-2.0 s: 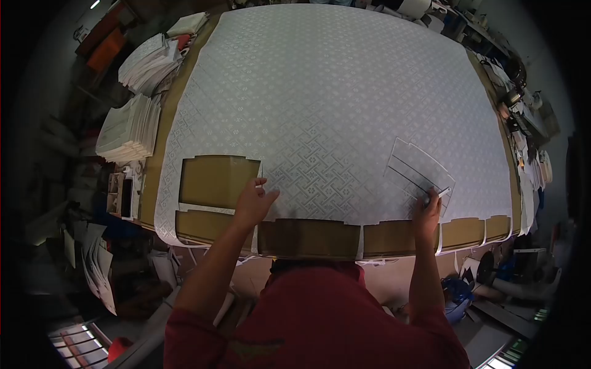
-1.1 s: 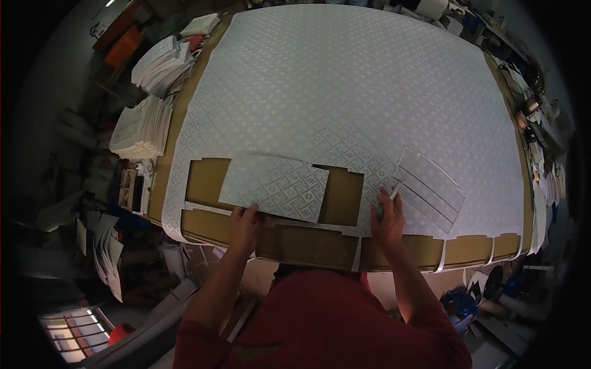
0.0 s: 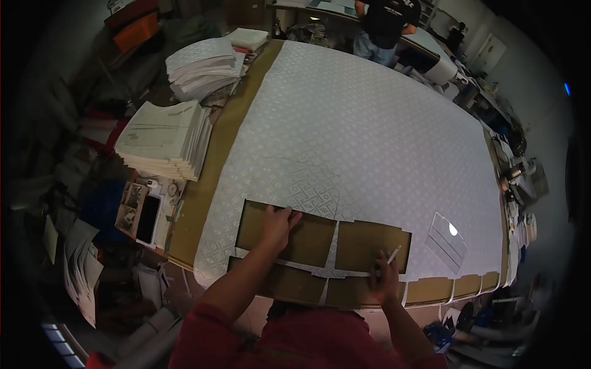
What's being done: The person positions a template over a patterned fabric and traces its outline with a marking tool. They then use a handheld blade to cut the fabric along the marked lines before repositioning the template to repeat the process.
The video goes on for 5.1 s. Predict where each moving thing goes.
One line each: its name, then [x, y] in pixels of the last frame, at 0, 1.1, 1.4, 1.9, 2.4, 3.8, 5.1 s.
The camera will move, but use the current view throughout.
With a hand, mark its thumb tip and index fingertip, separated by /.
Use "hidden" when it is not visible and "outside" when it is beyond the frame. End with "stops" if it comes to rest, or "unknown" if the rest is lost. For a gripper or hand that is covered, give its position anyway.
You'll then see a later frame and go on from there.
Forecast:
clear plastic template with two black lines: [447, 242] [445, 244] [434, 252] stops
metal cutting blade: [392, 256] [472, 256] [464, 250] [466, 260] [466, 258] [463, 258] [462, 259]
left hand: [289, 206]/[287, 201] [412, 276]/[418, 263] [415, 278]/[419, 263] stops
right hand: [373, 271]/[379, 262] [455, 264]/[466, 255] [449, 265]/[460, 253] [450, 274]/[460, 264] stops

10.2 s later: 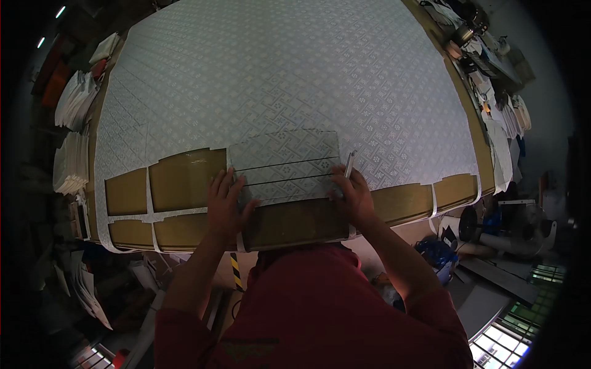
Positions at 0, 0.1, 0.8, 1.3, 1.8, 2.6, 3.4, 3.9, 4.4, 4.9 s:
metal cutting blade: [349, 166] [349, 166] [350, 166] [349, 166] [350, 166] [349, 166] [348, 165] [361, 170] [366, 195] [360, 184]
right hand: [332, 191]/[334, 179] [331, 191]/[335, 178] [332, 192]/[335, 179] [333, 193]/[335, 180] [332, 191]/[335, 179] [332, 192]/[335, 178] [333, 191]/[335, 178] [340, 194]/[347, 183] [363, 198]/[362, 190] [356, 191]/[356, 184]

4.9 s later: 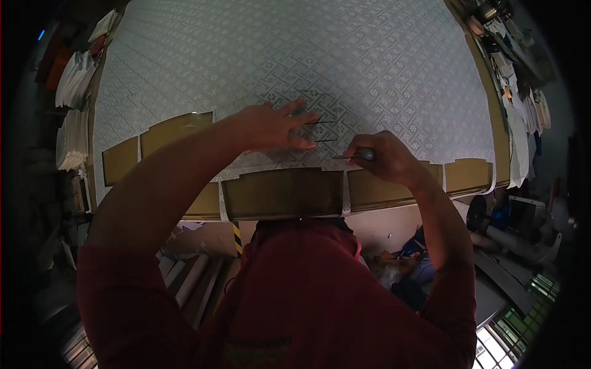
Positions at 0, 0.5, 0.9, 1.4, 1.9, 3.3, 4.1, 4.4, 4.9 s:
metal cutting blade: [356, 155] [356, 157] [292, 165] [307, 190] [351, 174] [348, 109] [343, 85] [343, 85] [345, 93]
left hand: [268, 138]/[311, 146] [282, 136]/[312, 145] [281, 142]/[309, 146] [265, 141]/[309, 147] [249, 144]/[306, 149] [296, 147]/[314, 132] [284, 138]/[315, 143] [287, 139]/[313, 144] [287, 141]/[312, 147]
right hand: [350, 163]/[351, 154] [352, 163]/[352, 157] [286, 171]/[284, 166] [299, 192]/[296, 182] [345, 172]/[353, 168] [340, 108]/[346, 106] [337, 93]/[336, 90] stops

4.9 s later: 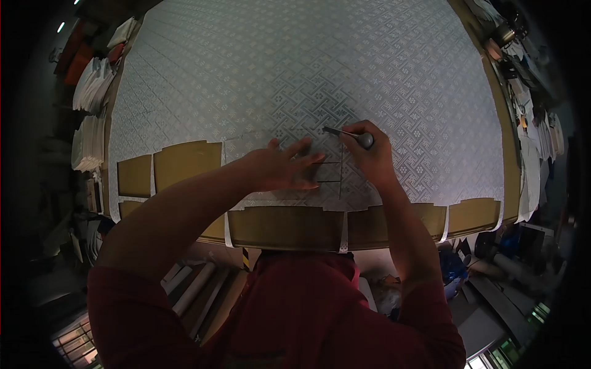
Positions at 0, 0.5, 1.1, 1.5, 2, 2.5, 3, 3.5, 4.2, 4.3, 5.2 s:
metal cutting blade: [351, 136] [334, 144] [329, 146] [332, 140] [324, 118] [253, 123] [244, 114] [233, 114] [245, 123] [246, 125] [230, 128]
left hand: [290, 180]/[315, 186] [298, 186]/[318, 177] [302, 191]/[321, 170] [300, 187]/[318, 182] [306, 193]/[321, 176] [313, 194]/[324, 163] [315, 190]/[325, 158] [313, 185]/[325, 158] [314, 191]/[327, 158] stops
right hand: [341, 139]/[342, 133] [328, 142]/[334, 138] [324, 145]/[331, 142] [329, 138]/[335, 133] [323, 127]/[320, 119] [252, 130]/[250, 125] [243, 122]/[238, 116] [240, 120]/[235, 121] [244, 131]/[242, 126] [245, 133]/[243, 126] [229, 135]/[227, 128]

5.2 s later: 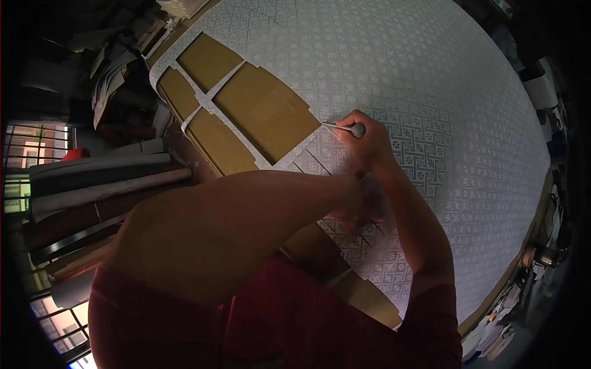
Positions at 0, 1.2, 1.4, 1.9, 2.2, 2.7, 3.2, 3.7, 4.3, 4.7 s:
clear plastic template with two black lines: [344, 186] [344, 186] [342, 191] [350, 199] [350, 199] [348, 196] [427, 256] [424, 262] stops
metal cutting blade: [345, 127] [342, 109] [403, 144] [415, 286] [382, 287] [384, 234] [425, 294] [393, 274] [383, 264] [389, 264]
cut white patterned fabric piece: hidden hidden hidden [347, 192] [347, 192] [347, 192] [347, 192] [350, 191] [228, 31] [211, 17]
left hand: [353, 238]/[381, 222] [349, 236]/[377, 223] [353, 238]/[377, 222] [337, 196]/[363, 209] [305, 247]/[320, 234] [289, 204]/[294, 169] [308, 181]/[305, 149] [312, 188]/[313, 181] [208, 30]/[195, 23] [277, 163]/[283, 146]
right hand: [339, 131]/[343, 124] [329, 116]/[326, 104] [395, 143]/[391, 136] [416, 288]/[420, 281] [380, 288]/[385, 277] [351, 234]/[364, 229] [414, 285]/[424, 286] [367, 267]/[380, 267] [361, 260]/[373, 255] [367, 260]/[382, 254]

